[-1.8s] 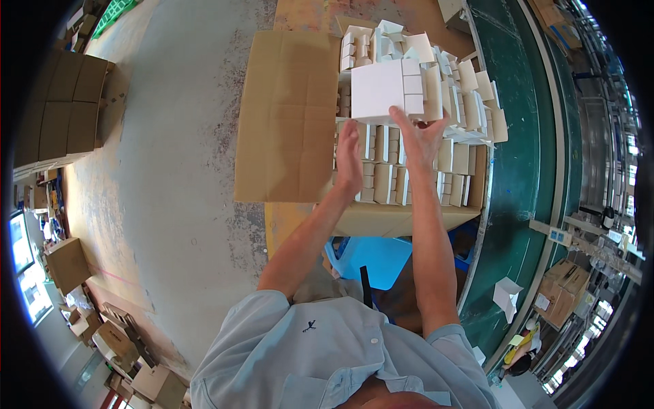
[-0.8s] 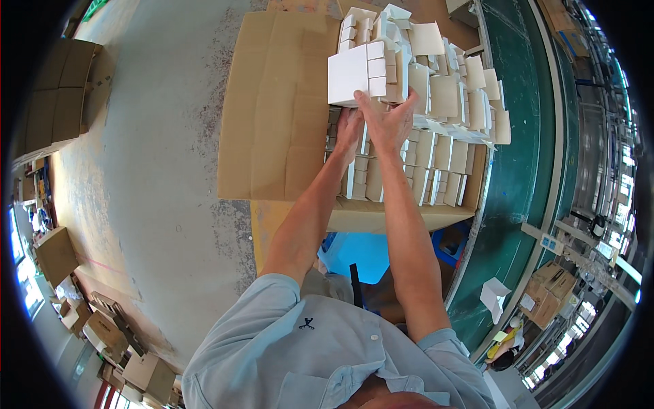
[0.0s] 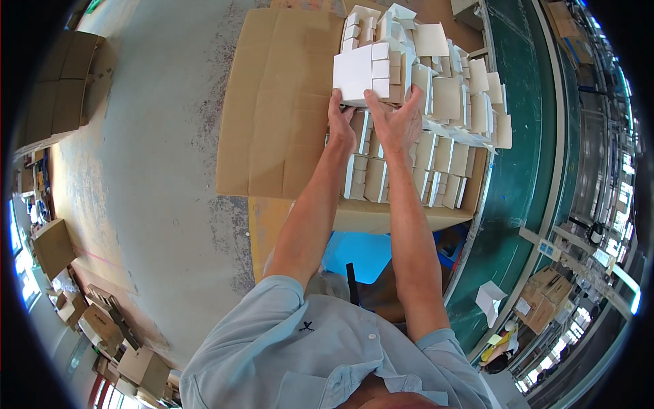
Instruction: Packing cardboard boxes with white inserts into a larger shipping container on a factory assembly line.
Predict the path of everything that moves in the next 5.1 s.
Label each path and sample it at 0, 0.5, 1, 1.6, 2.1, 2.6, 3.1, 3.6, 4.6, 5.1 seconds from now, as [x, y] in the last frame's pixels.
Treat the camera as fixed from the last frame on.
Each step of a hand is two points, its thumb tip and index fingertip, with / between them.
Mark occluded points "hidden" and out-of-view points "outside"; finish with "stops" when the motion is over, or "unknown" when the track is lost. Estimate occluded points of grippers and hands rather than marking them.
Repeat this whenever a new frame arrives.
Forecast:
white box with inserts: [370, 75] [359, 70] [355, 69] [361, 75] stops
white box with inserts: hidden hidden hidden [430, 363] [430, 363] [429, 359] [440, 303] [478, 230] [482, 165] [480, 161]
left hand: [336, 88]/[347, 87] [329, 96]/[342, 92] [357, 126]/[344, 106] [377, 194]/[381, 190] [399, 279]/[403, 275] [407, 322]/[407, 319] [426, 258]/[434, 274] [467, 228]/[461, 207] [436, 159]/[445, 159] [443, 155]/[449, 149]
right hand: [367, 94]/[409, 87] [343, 102]/[372, 64] [351, 91]/[379, 60] [374, 282]/[382, 273] [418, 340]/[424, 338] [427, 357]/[426, 357] [457, 323]/[462, 320] [460, 247]/[475, 238] [474, 175]/[483, 183] [458, 198]/[474, 200]

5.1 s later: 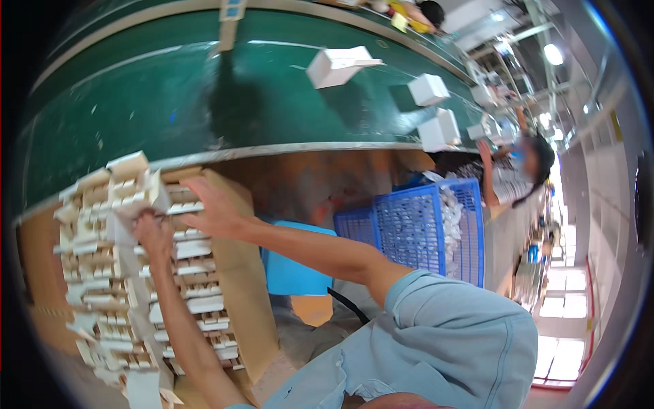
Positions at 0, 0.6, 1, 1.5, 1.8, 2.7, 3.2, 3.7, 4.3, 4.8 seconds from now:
white box with inserts: [439, 131] [448, 132] [394, 173] [317, 189] [310, 198] [299, 201] [317, 197] [323, 200] [326, 199] [330, 196]
left hand: [161, 216]/[153, 211] [248, 227]/[243, 224] [351, 187]/[372, 184] [312, 215]/[318, 194] [299, 230]/[273, 212] [289, 232]/[267, 212] [304, 224]/[281, 201] [315, 226]/[292, 203] [321, 228]/[297, 201] [324, 222]/[301, 196]
right hand: [187, 221]/[184, 183] [448, 138]/[453, 133] [445, 174]/[445, 170] [418, 206]/[410, 161] [369, 232]/[362, 178] [345, 235]/[344, 195] [361, 231]/[357, 190] [365, 233]/[361, 194] [366, 233]/[362, 194] [371, 230]/[366, 190]

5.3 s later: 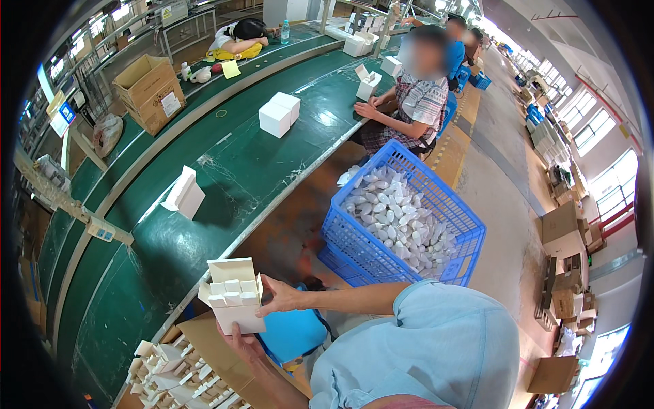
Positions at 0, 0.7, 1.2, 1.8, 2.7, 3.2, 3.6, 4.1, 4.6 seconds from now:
white box with inserts: [235, 302] [236, 299] [237, 301] [221, 280] [174, 368] [177, 367] [170, 362] stops
left hand: [235, 324]/[220, 313] [235, 325]/[220, 309] [236, 328]/[220, 311] [237, 341]/[226, 338] [208, 380]/[202, 375] [213, 381]/[207, 377] [207, 380]/[199, 375] [182, 371]/[185, 374] [201, 379]/[195, 385]
right hand: [259, 316]/[248, 284] [261, 313]/[250, 280] [261, 314]/[250, 281] [242, 291]/[229, 264] [183, 372]/[171, 353] [188, 372]/[175, 355] [188, 371]/[170, 357] [198, 361]/[178, 346] [247, 236]/[239, 219]

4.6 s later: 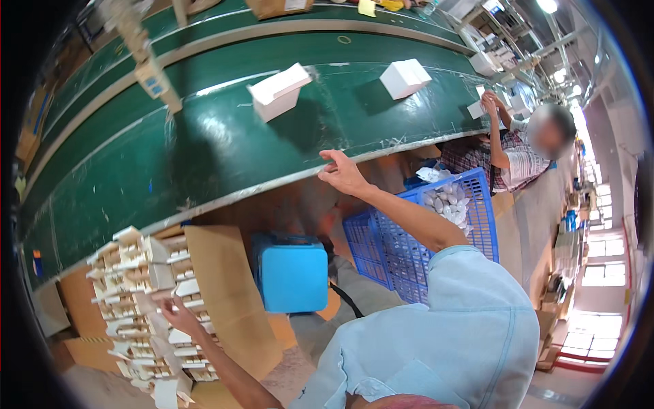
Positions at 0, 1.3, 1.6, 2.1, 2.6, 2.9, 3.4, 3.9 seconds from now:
white box with open lid and inner cartons: [279, 93] [279, 93] [279, 93] [279, 93] [279, 93] [279, 93] [273, 93] [285, 111]
right hand: [322, 175]/[322, 153] [360, 165]/[355, 141] [361, 161]/[356, 138] [368, 172]/[360, 142] [357, 172]/[362, 140] [363, 168]/[362, 136] [356, 171]/[360, 136] [289, 137]/[317, 110]

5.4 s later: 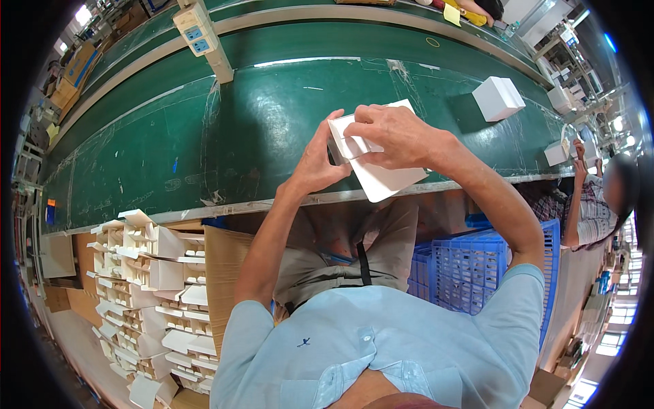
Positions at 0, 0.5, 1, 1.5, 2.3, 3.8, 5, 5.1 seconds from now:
left hand: [351, 164]/[342, 112] [354, 162]/[342, 108] [352, 162]/[341, 105] [357, 162]/[346, 109] [350, 163]/[346, 111] [349, 162]/[345, 109] [361, 169]/[357, 114] [364, 173]/[363, 114]
right hand: [364, 155]/[356, 137] [368, 145]/[361, 133] [370, 143]/[365, 135] [357, 113]/[344, 100] [373, 112]/[376, 100] [394, 139]/[396, 134] [411, 130]/[403, 122] [408, 112]/[408, 109]

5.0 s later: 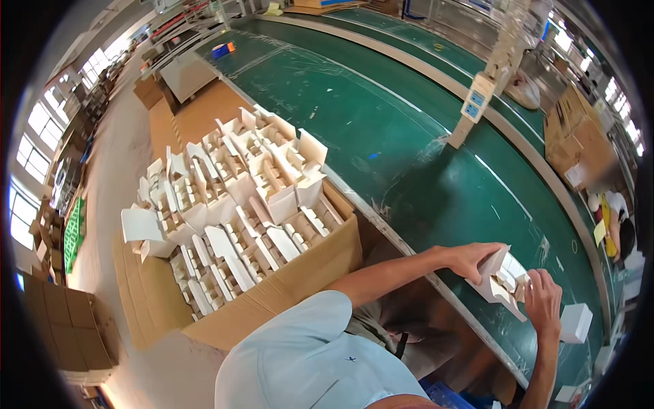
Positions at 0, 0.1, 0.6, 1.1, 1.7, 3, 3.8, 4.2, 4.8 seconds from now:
white box with open lid and inner cartons: [506, 280] [506, 279] [504, 276] [501, 272] [501, 276] [517, 290] [513, 282] [520, 290] [516, 277]
white light bulb: hidden hidden hidden hidden hidden hidden [591, 316] outside hidden
left hand: [479, 285]/[507, 249] [482, 289]/[513, 252] [478, 277]/[505, 241] [478, 280]/[500, 239] [479, 281]/[500, 238] [517, 287]/[538, 270] [520, 284]/[526, 266] [526, 290]/[522, 280] [490, 267]/[510, 217]
right hand: [526, 288]/[527, 279] [534, 275]/[536, 273] [515, 287]/[516, 281] [510, 285]/[510, 279] [509, 282]/[506, 272] [524, 282]/[527, 278] [589, 327]/[600, 318] outside [552, 340]/[561, 328]

